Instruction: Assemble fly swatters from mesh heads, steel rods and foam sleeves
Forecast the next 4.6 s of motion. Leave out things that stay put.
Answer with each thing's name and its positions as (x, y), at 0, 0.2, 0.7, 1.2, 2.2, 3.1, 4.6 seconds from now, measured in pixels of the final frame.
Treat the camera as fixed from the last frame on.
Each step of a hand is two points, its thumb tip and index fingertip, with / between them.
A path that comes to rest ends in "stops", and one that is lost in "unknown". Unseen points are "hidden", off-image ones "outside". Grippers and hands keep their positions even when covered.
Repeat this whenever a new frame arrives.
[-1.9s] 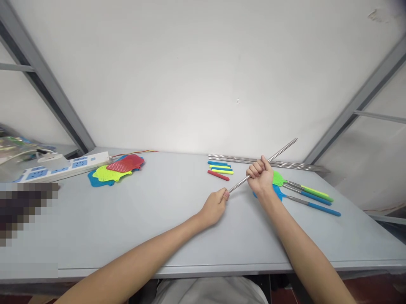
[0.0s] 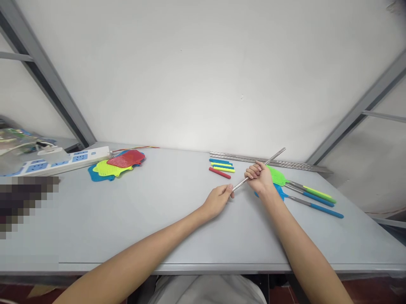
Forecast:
steel rod: (255, 172) (259, 173) (261, 172) (261, 172) (263, 168) (269, 165) (261, 173)
left hand: (232, 185)/(233, 199) (231, 184)/(233, 198) (233, 186)/(233, 199) (233, 188)/(232, 199) (233, 191)/(230, 203) (234, 192)/(234, 203) (228, 193)/(227, 200)
right hand: (258, 158)/(252, 157) (264, 158)/(258, 156) (266, 158)/(260, 156) (265, 158)/(259, 156) (267, 154)/(269, 168) (273, 153)/(273, 168) (265, 162)/(262, 178)

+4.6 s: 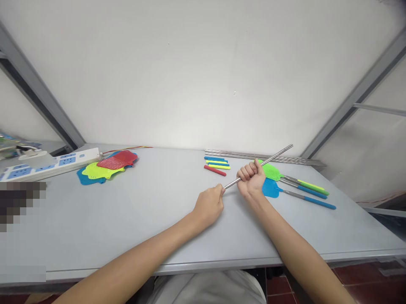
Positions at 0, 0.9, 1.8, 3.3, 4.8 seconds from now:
right hand: (259, 158)/(256, 174) (257, 156)/(255, 170) (257, 157)/(250, 155) (262, 160)/(261, 173) (260, 159)/(261, 173)

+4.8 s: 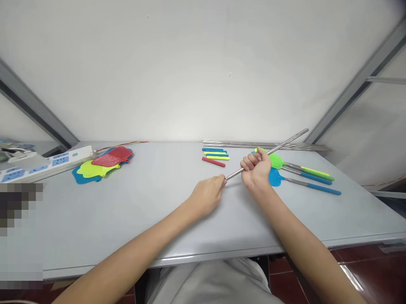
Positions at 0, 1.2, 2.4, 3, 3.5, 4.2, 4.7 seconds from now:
steel rod: (261, 157) (258, 159) (262, 151) (259, 151) (262, 151) (257, 149) (254, 152)
left hand: (223, 182)/(222, 191) (224, 179)/(221, 190) (229, 179)/(223, 193) (227, 175)/(224, 190) (226, 175)/(222, 191) (225, 176)/(222, 189) (219, 167)/(215, 179)
right hand: (259, 147)/(260, 162) (256, 151)/(255, 167) (257, 143)/(260, 160) (256, 143)/(258, 158) (255, 145)/(258, 162) (252, 142)/(255, 157) (247, 145)/(250, 159)

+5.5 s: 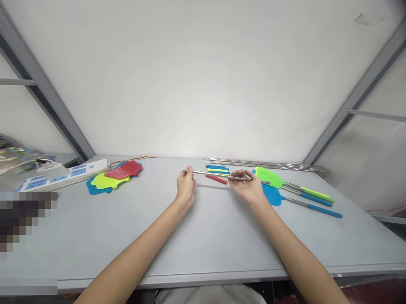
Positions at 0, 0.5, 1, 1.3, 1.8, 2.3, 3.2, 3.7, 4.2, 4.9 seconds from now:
steel rod: (227, 177) (214, 178) (208, 178) (208, 181) (210, 182) (213, 183) (224, 184) (222, 185) (218, 185) (217, 187)
right hand: (246, 168)/(240, 167) (252, 171)/(246, 169) (249, 172)/(243, 171) (249, 172)/(243, 170) (254, 172)/(249, 169) unknown

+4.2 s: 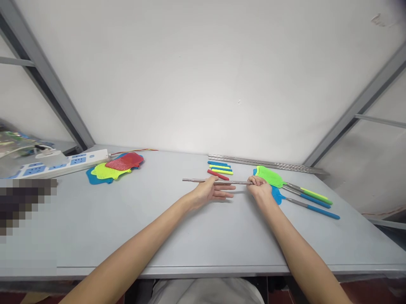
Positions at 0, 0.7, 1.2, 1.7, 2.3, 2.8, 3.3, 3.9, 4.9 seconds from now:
steel rod: (221, 182) (219, 183) (219, 184) (228, 187) (230, 195) (234, 211) (232, 208) (227, 206) (228, 202)
left hand: (221, 179)/(231, 181) (220, 180)/(231, 183) (221, 182)/(233, 185) (227, 182)/(241, 195) (231, 189)/(238, 210) (240, 207)/(235, 219) (239, 204)/(235, 221) (234, 197)/(233, 219) (235, 196)/(234, 215)

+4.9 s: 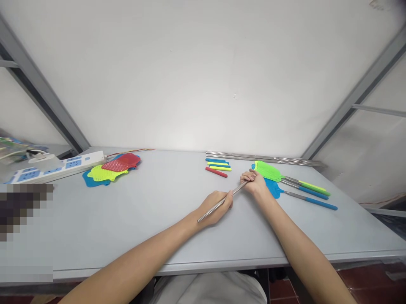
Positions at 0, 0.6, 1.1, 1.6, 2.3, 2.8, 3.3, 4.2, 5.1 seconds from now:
steel rod: (227, 198) (229, 197) (233, 195) (236, 192) (237, 189) (239, 192) stops
left hand: (233, 192)/(232, 211) (235, 193)/(232, 211) (238, 195)/(225, 205) (236, 195)/(226, 205) (233, 193)/(221, 203) (237, 199)/(229, 209) (237, 202)/(234, 213) (234, 197)/(230, 209) (237, 198)/(227, 207)

